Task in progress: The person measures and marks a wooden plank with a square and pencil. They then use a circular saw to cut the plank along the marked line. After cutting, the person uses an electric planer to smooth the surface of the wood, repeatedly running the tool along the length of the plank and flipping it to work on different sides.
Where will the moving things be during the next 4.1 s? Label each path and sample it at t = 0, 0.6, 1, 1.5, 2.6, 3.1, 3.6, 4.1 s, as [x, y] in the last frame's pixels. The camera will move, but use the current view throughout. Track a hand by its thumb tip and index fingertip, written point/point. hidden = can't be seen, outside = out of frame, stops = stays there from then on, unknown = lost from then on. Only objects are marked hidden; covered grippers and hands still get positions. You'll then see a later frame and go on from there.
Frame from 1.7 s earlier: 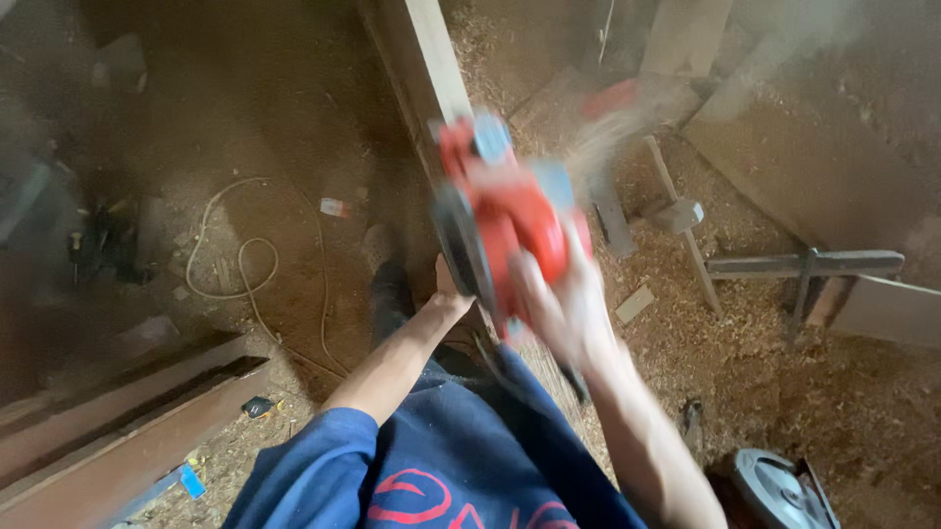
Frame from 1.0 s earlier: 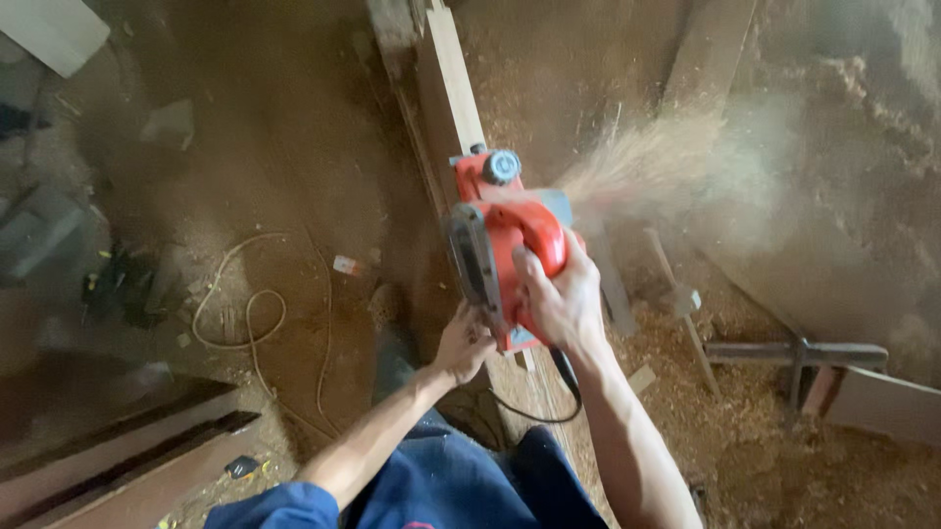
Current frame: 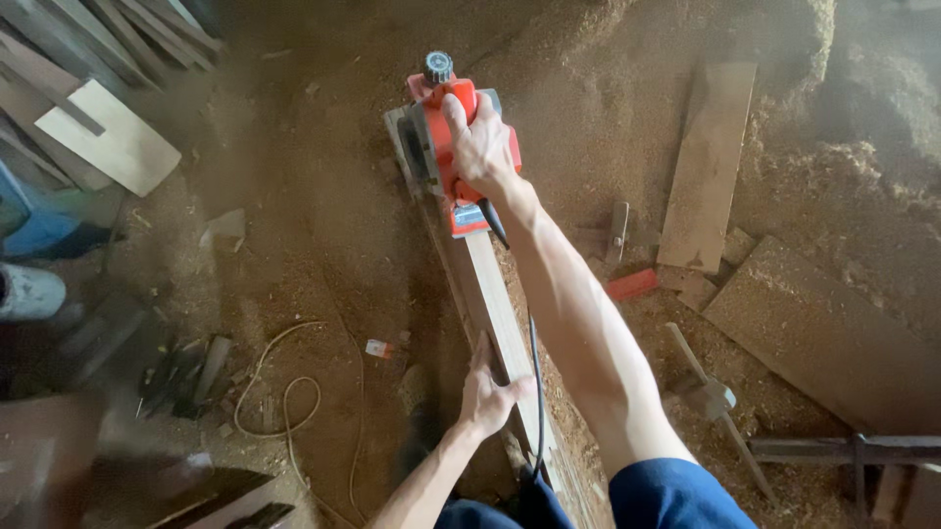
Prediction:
red electric planer: [456, 147] [525, 354] [639, 483] [596, 442] [612, 474] [605, 477] [607, 481] [597, 470]
wooden plank with tenons: [485, 279] [468, 234] [477, 258] [498, 214] [506, 155] [491, 171] [488, 176] [510, 159]
left hand: [534, 379]/[480, 327] [490, 397]/[487, 363] [533, 402]/[491, 354] [553, 320]/[495, 264] [532, 178]/[517, 170] [529, 229]/[493, 173] [522, 227]/[494, 179] [557, 187]/[537, 179]
right hand: [447, 97]/[464, 97] [545, 320]/[515, 318] [649, 489]/[640, 470] [583, 453]/[583, 424] [593, 484]/[598, 465] [590, 481]/[596, 462] [592, 486]/[596, 465] [582, 483]/[588, 463]

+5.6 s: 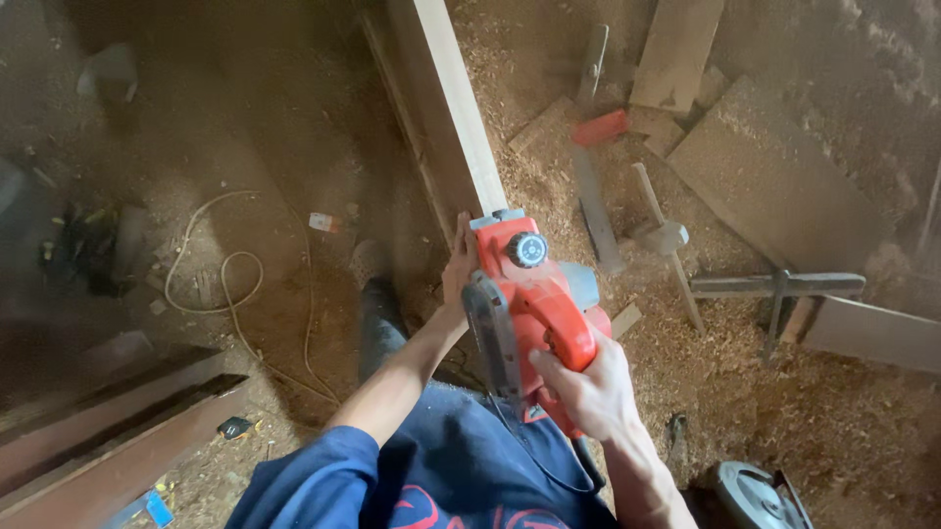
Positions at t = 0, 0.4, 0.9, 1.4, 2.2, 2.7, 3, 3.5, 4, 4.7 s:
red electric planer: [532, 320] [501, 216] [414, 60] outside outside [585, 225] [644, 320] [642, 366] [547, 333] [538, 322]
wooden plank with tenons: [459, 125] [449, 80] [468, 207] [449, 161] [446, 143] [427, 139] [435, 138] [428, 171] [414, 137] [413, 85]
left hand: [501, 260]/[473, 218] [513, 287]/[499, 256] [482, 209]/[459, 169] [498, 221]/[437, 190] [488, 215]/[444, 186] [426, 172]/[466, 112] [461, 168]/[450, 142] [444, 133]/[416, 127] [422, 94]/[388, 80] [480, 284]/[433, 231]
right hand: [538, 357]/[543, 335] [507, 223]/[500, 205] [405, 48]/[397, 29] outside outside [598, 248]/[604, 230] [658, 335]/[664, 314] [634, 373]/[642, 353] [538, 347]/[539, 328] [529, 336]/[528, 324]

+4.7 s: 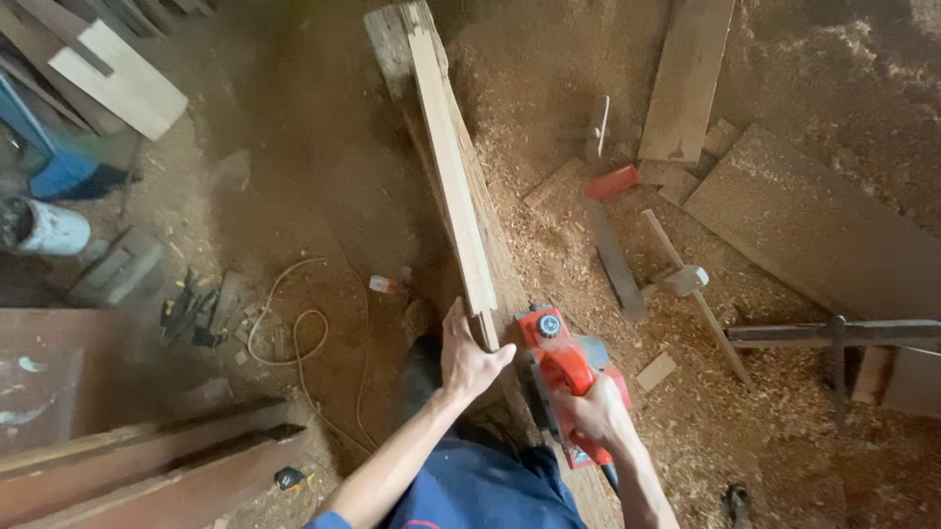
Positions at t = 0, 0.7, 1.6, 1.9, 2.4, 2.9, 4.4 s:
red electric planer: [570, 382] [578, 379] [577, 372] [583, 371] [580, 379] [603, 377] [510, 280]
wooden plank with tenons: [450, 176] [454, 106] [450, 73] [445, 70] [437, 82] [478, 182] [468, 199]
left hand: [512, 343]/[467, 295] [501, 154]/[492, 154] [507, 99]/[471, 92] [491, 106]/[465, 90] [482, 133]/[446, 96] [516, 288]/[475, 248] [502, 299]/[486, 279]
right hand: [561, 395]/[561, 384] [567, 386]/[571, 373] [572, 386]/[572, 378] [573, 383]/[575, 374] [571, 389]/[570, 377] [644, 396]/[623, 398] [536, 272]/[530, 286]

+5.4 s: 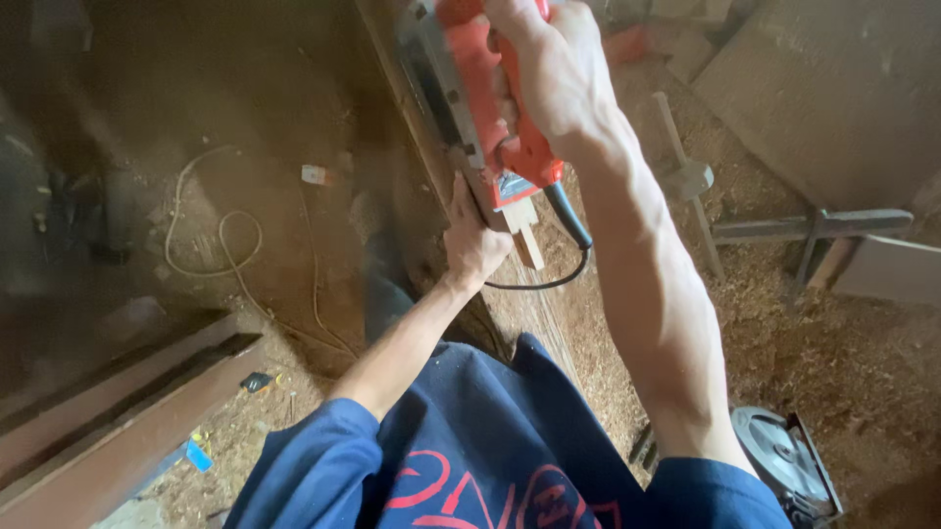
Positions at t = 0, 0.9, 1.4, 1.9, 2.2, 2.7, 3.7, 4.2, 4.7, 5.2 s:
red electric planer: [485, 81] outside outside [648, 178] [638, 275] [608, 275] [624, 280] [624, 283] [588, 280] [608, 302]
wooden plank with tenons: [448, 125] [484, 123] [452, 77] [457, 37] [471, 15] outside outside outside outside outside
left hand: [511, 211]/[460, 174] [510, 216]/[464, 184] [492, 210]/[463, 200] [553, 222]/[474, 162] [552, 184]/[491, 117] outside outside outside outside [534, 158]/[495, 82]
right hand: outside/[483, 25] outside outside [652, 222]/[664, 191] [623, 293]/[626, 271] [592, 288]/[595, 262] [613, 288]/[611, 270] [612, 292]/[613, 274] [581, 292]/[583, 264] [616, 301]/[612, 292]

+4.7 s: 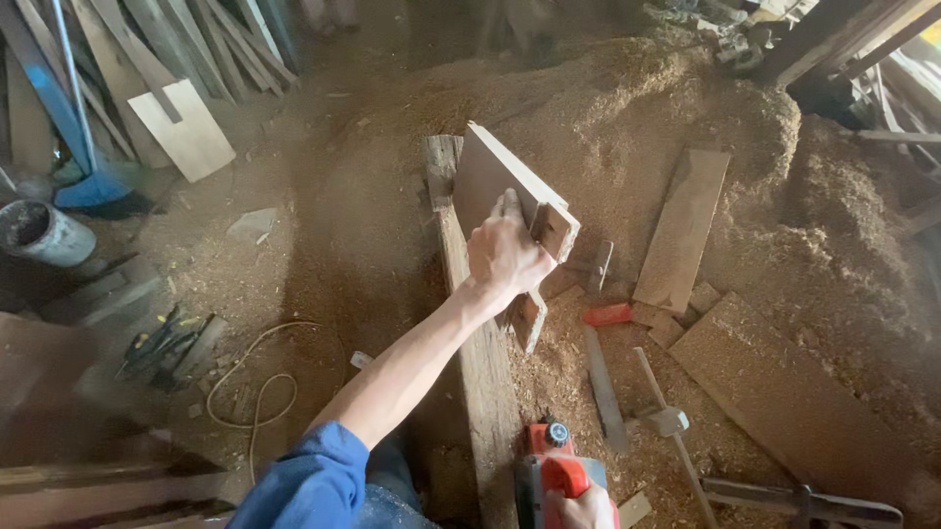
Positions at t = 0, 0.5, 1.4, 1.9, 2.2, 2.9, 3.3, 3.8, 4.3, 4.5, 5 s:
red electric planer: [562, 485] [574, 500] [547, 466] [524, 382] [514, 361] [543, 353] [579, 474] [537, 448] [511, 342] [508, 312] [510, 296]
wooden plank with tenons: [503, 191] [496, 254] [492, 298] [480, 283] [470, 275] [475, 292] [486, 304] [483, 288] [469, 260] [457, 279] [479, 302]
left hand: [537, 224]/[505, 194] [516, 359]/[494, 306] [510, 392]/[478, 352] [504, 395]/[473, 361] [503, 404]/[473, 373] [500, 402]/[468, 357] [496, 404]/[467, 356] [507, 399]/[473, 356] [501, 406]/[480, 373] [510, 419]/[480, 382] [499, 425]/[491, 364]
right hand: [555, 495]/[558, 469] [580, 498]/[579, 491] [558, 508]/[564, 499] [534, 414]/[538, 396] [521, 383]/[528, 379] [563, 371]/[557, 360] [603, 516]/[601, 479] [546, 488]/[551, 477] [518, 358]/[518, 351] [511, 317]/[511, 321] [508, 295]/[501, 276]

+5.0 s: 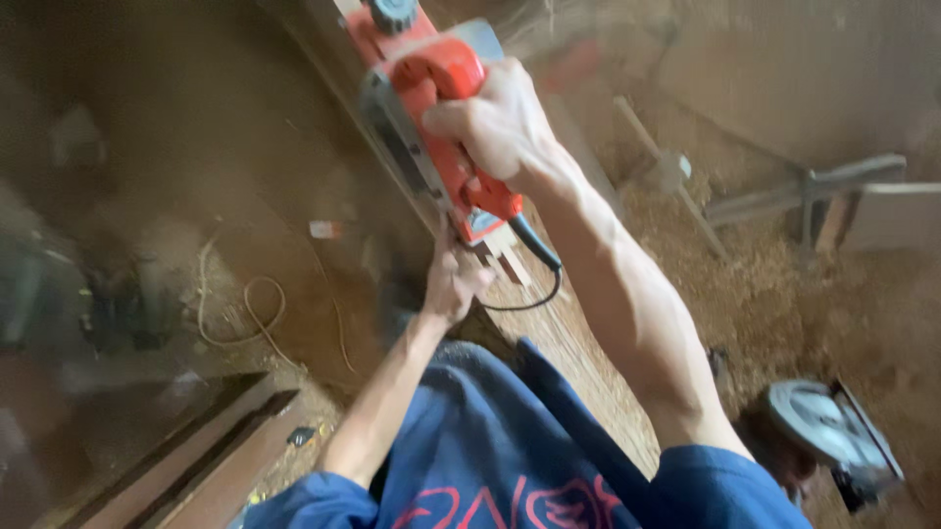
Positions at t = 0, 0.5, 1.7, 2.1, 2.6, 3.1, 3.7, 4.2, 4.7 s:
red electric planer: [434, 118] [389, 81] [496, 106] [578, 292] [573, 305] [571, 307] [575, 297] stops
wooden plank with tenons: [404, 125] [406, 132] [346, 135] [313, 126] [320, 118] [388, 100] [393, 181] [394, 150] [413, 136]
left hand: [486, 270]/[454, 201] [497, 210]/[445, 171] [420, 234]/[401, 217] [356, 222]/[326, 232] [366, 218]/[322, 221] [471, 221]/[417, 176] [437, 239]/[447, 218] [399, 242]/[381, 237] [410, 277]/[373, 248]
right hand: [430, 120]/[408, 88] [389, 77]/[366, 41] [519, 145]/[522, 106] [574, 298]/[581, 285] [564, 311]/[567, 296] [560, 310]/[563, 292] [563, 301]/[564, 285] [568, 294]/[573, 280] [568, 292]/[574, 280]

